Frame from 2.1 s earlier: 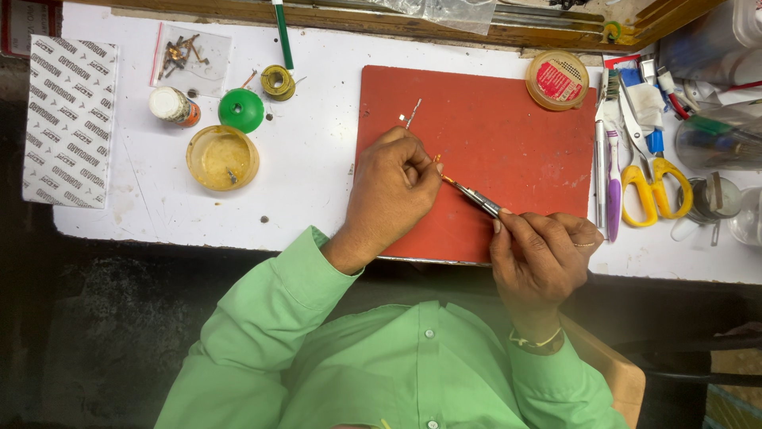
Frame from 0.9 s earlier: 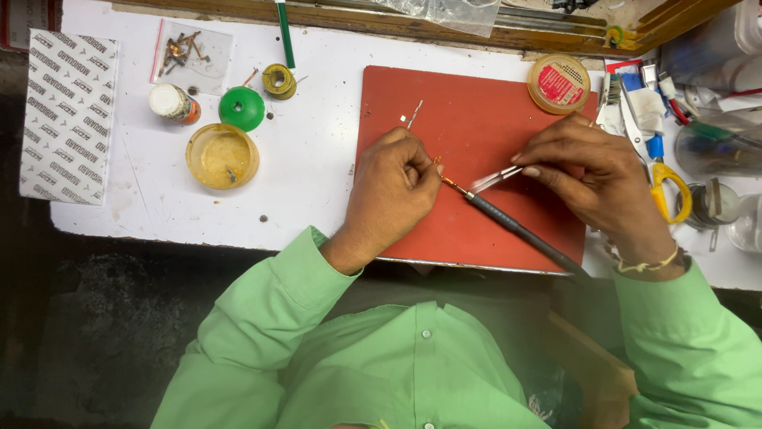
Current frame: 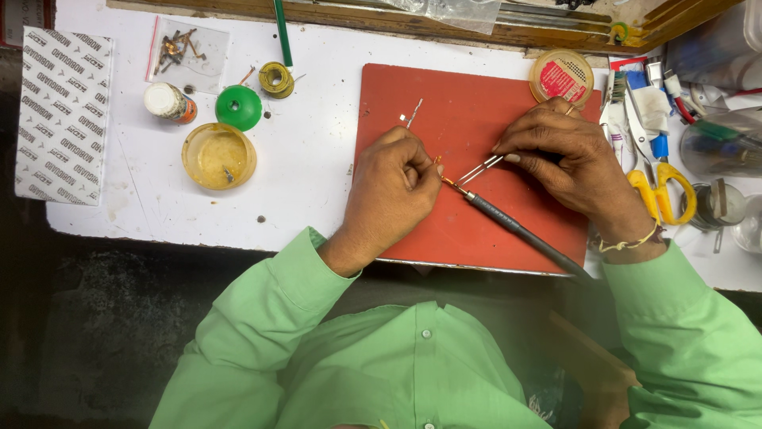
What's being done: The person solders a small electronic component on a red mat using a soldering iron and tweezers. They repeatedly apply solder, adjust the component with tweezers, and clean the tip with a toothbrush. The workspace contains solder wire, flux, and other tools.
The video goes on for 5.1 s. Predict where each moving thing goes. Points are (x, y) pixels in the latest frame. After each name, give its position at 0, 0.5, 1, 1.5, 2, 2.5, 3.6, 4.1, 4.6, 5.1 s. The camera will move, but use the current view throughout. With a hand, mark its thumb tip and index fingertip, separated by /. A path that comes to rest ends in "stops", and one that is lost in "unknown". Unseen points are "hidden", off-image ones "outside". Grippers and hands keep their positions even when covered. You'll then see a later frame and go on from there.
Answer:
curved metal tweezers: (500, 157) (499, 158) (499, 158) (500, 157) (500, 158) (499, 158) (501, 157) (501, 158) (530, 135) (528, 204)
right hand: (506, 160)/(501, 150) (506, 159)/(501, 149) (508, 160)/(501, 150) (508, 160)/(501, 150) (508, 159)/(502, 151) (509, 159)/(504, 151) (510, 159)/(502, 151) (511, 159)/(503, 151) (541, 132)/(535, 122) (532, 209)/(543, 198)

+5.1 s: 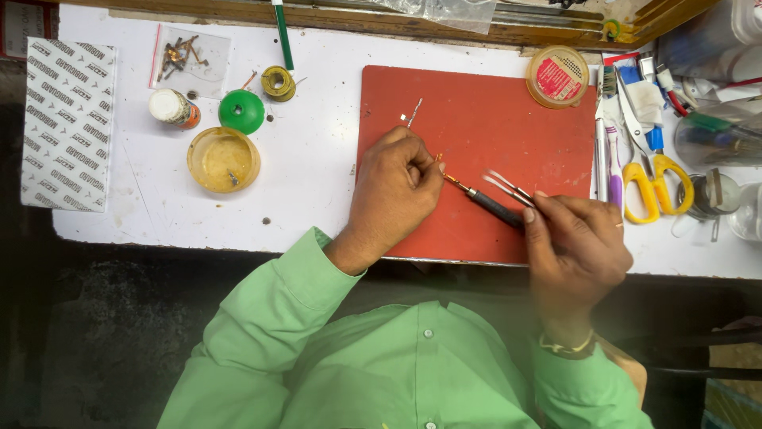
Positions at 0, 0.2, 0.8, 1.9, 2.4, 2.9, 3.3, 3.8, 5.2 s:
curved metal tweezers: (527, 200) (513, 206) (500, 207) stops
right hand: (531, 205)/(542, 193) (520, 210)/(527, 201) (510, 210)/(515, 203) stops

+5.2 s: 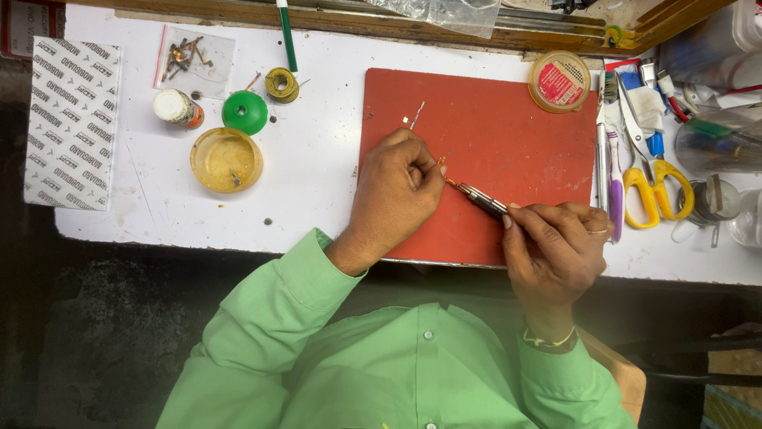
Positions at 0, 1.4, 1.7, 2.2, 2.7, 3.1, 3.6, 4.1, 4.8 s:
curved metal tweezers: (501, 209) (509, 199) (611, 205) (500, 175) (510, 174) (571, 162) stops
purple and white toothbrush: (616, 185) (616, 185) (616, 185) (616, 185) (616, 185) (616, 185) (617, 172) (666, 173) (519, 171)
small orange flex cable component: (443, 172) (453, 165) (438, 153) (440, 154) (435, 155) (433, 145) (431, 152) stops
left hand: (441, 167)/(427, 182) (449, 164)/(439, 172) (435, 149)/(426, 161) (437, 151)/(427, 165) (434, 152)/(423, 165) (432, 146)/(421, 160) (427, 153)/(416, 160) stops
right hand: (511, 213)/(514, 207) (489, 183)/(487, 186) (546, 189)/(545, 179) (473, 170)/(467, 168) (494, 177)/(482, 172) (560, 159)/(566, 139) (611, 182)/(625, 175) (661, 186)/(672, 177) (553, 193)/(528, 165)

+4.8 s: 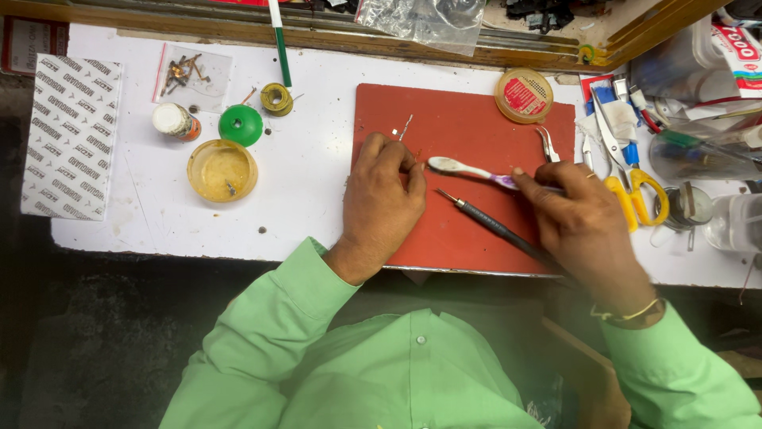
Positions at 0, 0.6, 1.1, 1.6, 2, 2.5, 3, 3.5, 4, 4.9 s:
curved metal tweezers: (551, 156) (551, 156) (551, 156) (551, 156) (551, 156) (551, 156) (551, 156) (551, 156) (561, 167) (224, 155)
purple and white toothbrush: (505, 180) (517, 184) (497, 185) (616, 148) (611, 157) (596, 176) stops
small orange flex cable component: (423, 164) (426, 166) (422, 165) (428, 167) (427, 164) (426, 161) (429, 167) (418, 163) (422, 165) (438, 153)
left hand: (417, 165)/(407, 170) (417, 166)/(409, 172) (415, 166)/(408, 172) (425, 169)/(411, 176) (423, 165)/(411, 174) (420, 163)/(411, 175) (424, 167)/(411, 177) (414, 162)/(402, 173) (417, 165)/(406, 174) (440, 157)/(424, 163)
right hand: (540, 202)/(515, 176) (549, 204)/(526, 181) (541, 205)/(517, 182) (631, 170)/(630, 157) (612, 175)/(621, 162) (544, 236)/(553, 224) (505, 273)/(513, 264) (616, 240)/(630, 229) (553, 178)/(568, 167) (266, 157)/(268, 161)

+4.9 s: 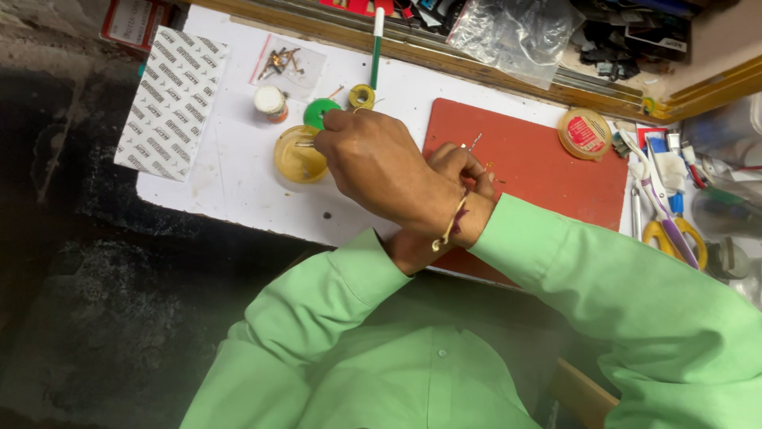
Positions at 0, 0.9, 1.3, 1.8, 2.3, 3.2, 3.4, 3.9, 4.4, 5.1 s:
curved metal tweezers: (314, 143) (456, 172) (544, 204) (334, 149) (333, 159) (573, 228) (551, 231) (542, 228) stops
right hand: (337, 153)/(339, 157) (475, 182)/(469, 169) (541, 216)/(549, 195) (362, 173)/(349, 161) (352, 161)/(355, 158) (576, 236)/(586, 228) (556, 239)/(565, 235) (546, 233)/(555, 231) stops

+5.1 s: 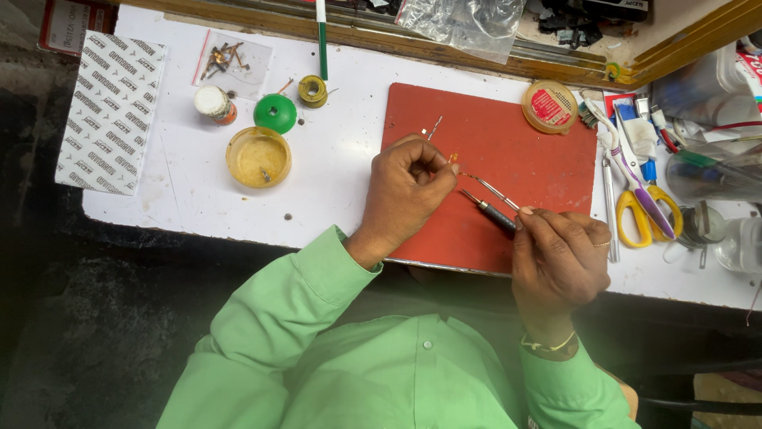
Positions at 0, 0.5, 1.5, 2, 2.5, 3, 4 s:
curved metal tweezers: (516, 207) (546, 191) (549, 197) (546, 195) (736, 180) hidden hidden
small orange flex cable component: (457, 167) (457, 167) (459, 185) (455, 185) (448, 186) (445, 182) (452, 190)
left hand: (454, 168)/(440, 181) (454, 168)/(441, 181) (456, 185)/(442, 190) (452, 185)/(437, 190) (446, 182)/(432, 186) (443, 178)/(429, 184) (450, 187)/(435, 192)
right hand: (522, 213)/(526, 210) (552, 202)/(556, 198) (590, 200)/(603, 189) (545, 199)/(556, 188) (736, 189)/(738, 189) outside outside

